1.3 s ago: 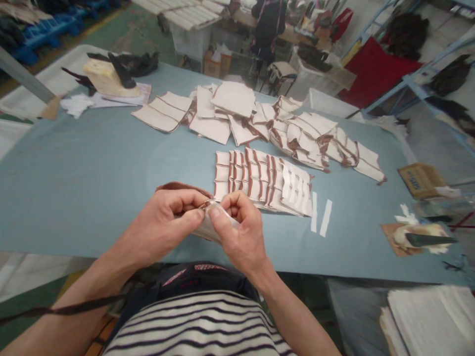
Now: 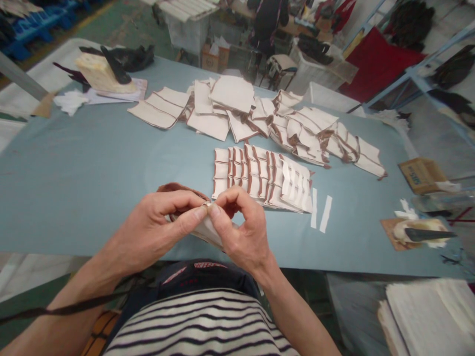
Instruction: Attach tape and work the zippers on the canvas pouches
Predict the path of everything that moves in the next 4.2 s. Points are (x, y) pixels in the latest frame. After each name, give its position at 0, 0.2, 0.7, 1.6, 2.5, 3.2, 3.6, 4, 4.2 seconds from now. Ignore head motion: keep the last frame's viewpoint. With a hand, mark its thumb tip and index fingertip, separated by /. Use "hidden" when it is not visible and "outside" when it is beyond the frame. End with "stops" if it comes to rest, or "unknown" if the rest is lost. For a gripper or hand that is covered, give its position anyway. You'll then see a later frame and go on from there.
cream canvas pouch with brown lining: (199, 216) (199, 218) (207, 250) (202, 270) (212, 270) (211, 252) (214, 241) (208, 235) (206, 234)
left hand: (206, 210)/(207, 225) (209, 209)/(210, 222) (210, 220)/(201, 236) (215, 242)/(216, 249) (206, 233)/(205, 243) (194, 231)/(228, 224) (198, 209)/(206, 219) (207, 213)/(190, 229) (209, 212)/(194, 226)
right hand: (212, 207)/(217, 215) (214, 204)/(218, 213) (199, 219)/(219, 227) (210, 240)/(203, 214) (217, 241)/(239, 244) (222, 229)/(223, 235) (231, 223)/(222, 232) (227, 220)/(219, 230) (222, 220)/(214, 230)

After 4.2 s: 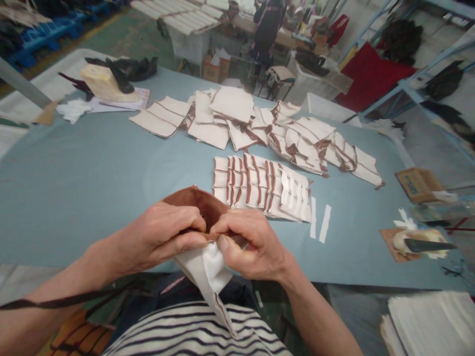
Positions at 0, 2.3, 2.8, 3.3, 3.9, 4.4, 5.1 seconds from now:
cream canvas pouch with brown lining: (220, 177) (220, 177) (220, 177) (220, 181) (188, 172) (183, 191) (229, 280)

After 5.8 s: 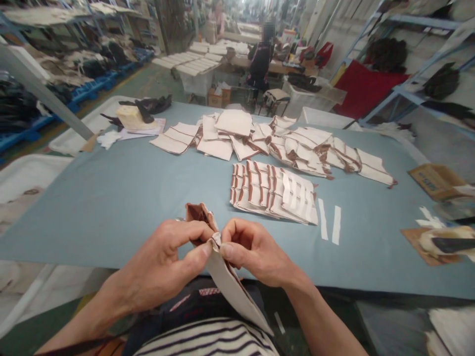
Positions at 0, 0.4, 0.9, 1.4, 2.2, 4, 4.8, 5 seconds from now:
cream canvas pouch with brown lining: (223, 267) (215, 267) (218, 282) (218, 275) (218, 265) (219, 276) (233, 261) (229, 252)
left hand: (213, 245)/(212, 266) (207, 242)/(214, 263) (214, 251)/(202, 270) (209, 245)/(214, 261) (211, 247)/(215, 261) (210, 241)/(200, 268) (213, 228)/(205, 249) (215, 225)/(206, 245)
right hand: (218, 248)/(227, 250) (214, 243)/(223, 250) (218, 251)/(219, 262) (226, 247)/(224, 256) (221, 247)/(228, 249) (213, 246)/(222, 251) (211, 241)/(226, 248) (214, 243)/(226, 246)

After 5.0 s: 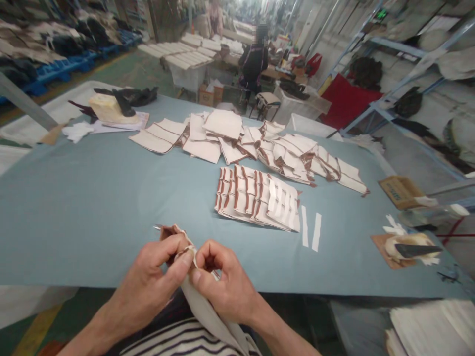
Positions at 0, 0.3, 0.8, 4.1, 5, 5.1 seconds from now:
cream canvas pouch with brown lining: (200, 297) (198, 273) (202, 246) (202, 216) (179, 266) (178, 272)
white tape strip: (272, 196) (272, 196) (272, 196) (252, 193) (208, 238) (204, 243)
left hand: (191, 250)/(179, 275) (196, 237)/(187, 260) (205, 225)/(209, 238) (196, 195)/(193, 193) (198, 224)/(194, 242) (197, 228)/(193, 247)
right hand: (188, 273)/(202, 273) (197, 256)/(208, 259) (212, 234)/(221, 233) (256, 185)/(255, 190) (208, 238)/(211, 251) (207, 238)/(210, 245)

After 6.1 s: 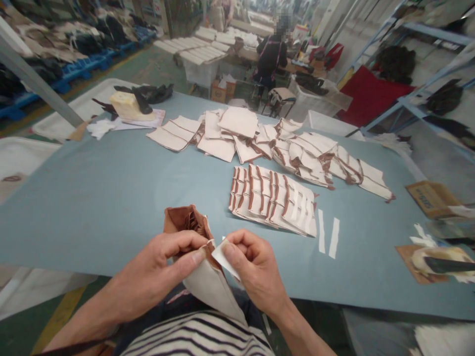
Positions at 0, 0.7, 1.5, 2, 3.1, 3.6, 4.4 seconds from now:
cream canvas pouch with brown lining: (204, 272) (200, 253) (200, 254) (201, 253) (205, 251) (208, 260) (209, 272)
white tape strip: (226, 259) (214, 257) (214, 256) (214, 257) (221, 269) (214, 259) (221, 265)
left hand: (207, 250)/(211, 261) (203, 245)/(210, 254) (205, 247)/(208, 253) (205, 243)/(209, 250) (206, 246)/(211, 254) (208, 239)/(209, 246) (206, 240)/(208, 247)
right hand: (222, 242)/(224, 256) (210, 239)/(213, 251) (210, 240)/(212, 247) (215, 240)/(213, 245) (213, 243)/(218, 248) (218, 227)/(221, 244) (211, 246)/(226, 261)

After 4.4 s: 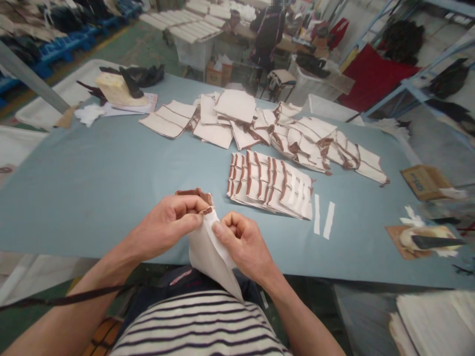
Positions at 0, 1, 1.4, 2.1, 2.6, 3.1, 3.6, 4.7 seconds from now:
cream canvas pouch with brown lining: (208, 247) (207, 250) (209, 245) (208, 254) (209, 257) (217, 266) (209, 278) (234, 303)
white tape strip: (220, 240) (221, 282) (217, 282) (214, 279) (208, 288) (215, 295) (222, 315) (220, 347)
left hand: (204, 217)/(207, 224) (218, 229)/(213, 240) (211, 231)/(211, 244) (205, 225)/(215, 226) (192, 239)/(209, 245) (211, 242)/(203, 254) (213, 247)/(199, 268) (240, 293)/(191, 282)
right hand: (209, 223)/(225, 238) (245, 244)/(249, 213) (206, 243)/(231, 234) (219, 230)/(225, 233) (208, 248)/(220, 248) (217, 251)/(221, 256) (237, 261)/(235, 265) (235, 268)/(258, 294)

